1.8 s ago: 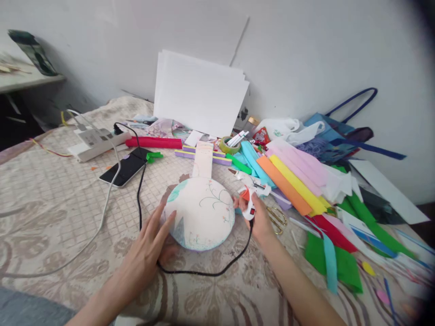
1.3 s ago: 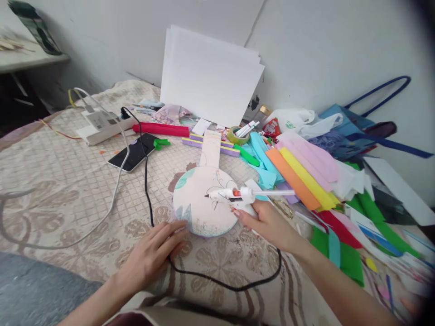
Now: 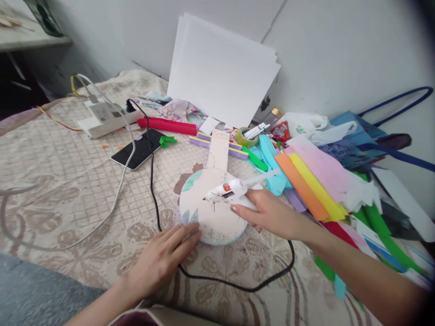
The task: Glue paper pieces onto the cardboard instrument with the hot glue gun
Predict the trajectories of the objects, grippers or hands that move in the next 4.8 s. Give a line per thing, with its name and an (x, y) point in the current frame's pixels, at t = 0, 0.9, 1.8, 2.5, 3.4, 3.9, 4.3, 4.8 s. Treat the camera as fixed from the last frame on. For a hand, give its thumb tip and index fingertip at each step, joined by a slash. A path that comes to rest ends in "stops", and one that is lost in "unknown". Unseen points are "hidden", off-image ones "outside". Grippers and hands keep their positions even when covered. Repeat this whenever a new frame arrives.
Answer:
white hot glue gun: (233, 190) (223, 192) (221, 193) (214, 194) (236, 196) stops
left hand: (187, 247)/(201, 236) (186, 246)/(202, 236) (187, 247)/(202, 236) (193, 245)/(206, 233) (197, 244)/(212, 231) stops
right hand: (233, 207)/(229, 205) (223, 210)/(221, 208) (221, 209)/(219, 209) (216, 206)/(223, 208) (239, 210)/(245, 216) (239, 212)/(237, 214) (238, 211)/(233, 210) (237, 210)/(234, 211)

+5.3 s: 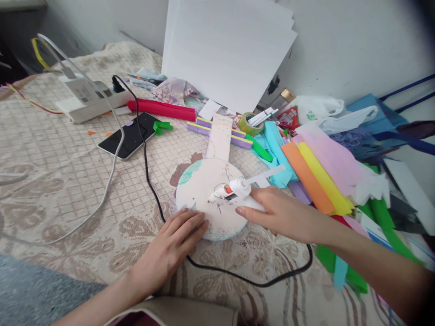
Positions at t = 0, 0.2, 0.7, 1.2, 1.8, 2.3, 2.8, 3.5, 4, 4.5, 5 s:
white hot glue gun: (234, 191) (233, 190) (229, 191) (229, 192) (262, 194) (256, 196) (253, 196) (245, 195) (251, 196) (278, 201) (271, 202)
right hand: (239, 208)/(235, 208) (237, 207)/(239, 210) (234, 204)/(241, 210) (234, 207)/(238, 210) (266, 212)/(265, 213) (261, 213)/(257, 215) (258, 212)/(260, 217) (251, 209)/(261, 215) (259, 210)/(258, 212) (281, 218)/(275, 218) (276, 218)/(263, 208)

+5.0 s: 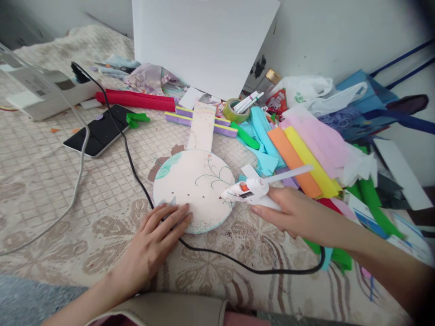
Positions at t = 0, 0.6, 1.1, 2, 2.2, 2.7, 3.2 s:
white hot glue gun: (250, 190) (248, 190) (243, 190) (296, 180) (301, 183) (288, 195) (263, 185)
left hand: (175, 234)/(193, 219) (174, 235)/(193, 218) (173, 235)/(192, 218) (174, 235)/(193, 219) (174, 238)/(192, 222) (158, 234)/(168, 220) (135, 215)/(140, 182)
right hand: (253, 207)/(243, 197) (251, 205)/(246, 205) (248, 204)/(245, 206) (283, 203)/(306, 228) (289, 201)/(301, 230) (290, 201)/(274, 202) (268, 189)/(253, 182)

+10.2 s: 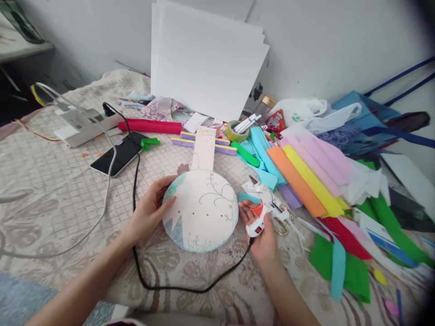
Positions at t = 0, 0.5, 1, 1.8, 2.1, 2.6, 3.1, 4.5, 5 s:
left hand: (177, 198)/(176, 180) (173, 195)/(176, 179) (170, 195)/(176, 180) (168, 191)/(173, 180) (170, 193)/(175, 180) (170, 192)/(176, 180) (180, 205)/(175, 180) (170, 192)/(169, 177) (169, 192)/(173, 194)

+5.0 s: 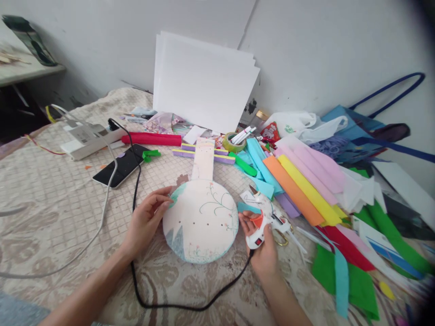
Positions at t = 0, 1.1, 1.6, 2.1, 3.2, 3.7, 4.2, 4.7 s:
white hot glue gun: (262, 214) (263, 215) (271, 210) (245, 175) (194, 153) (152, 161) (158, 175) (155, 177)
left hand: (169, 203)/(173, 205) (177, 211)/(176, 190) (168, 205)/(168, 189) (172, 195)/(174, 187) (186, 185)/(182, 172) (151, 183)/(152, 182) (156, 185)/(156, 186) (156, 187)/(146, 173)
right hand: (267, 223)/(253, 215) (267, 224)/(252, 216) (277, 217)/(260, 220) (249, 176)/(239, 174) (182, 153)/(185, 152) (146, 177)/(153, 164) (242, 191)/(237, 186) (257, 208)/(251, 205)

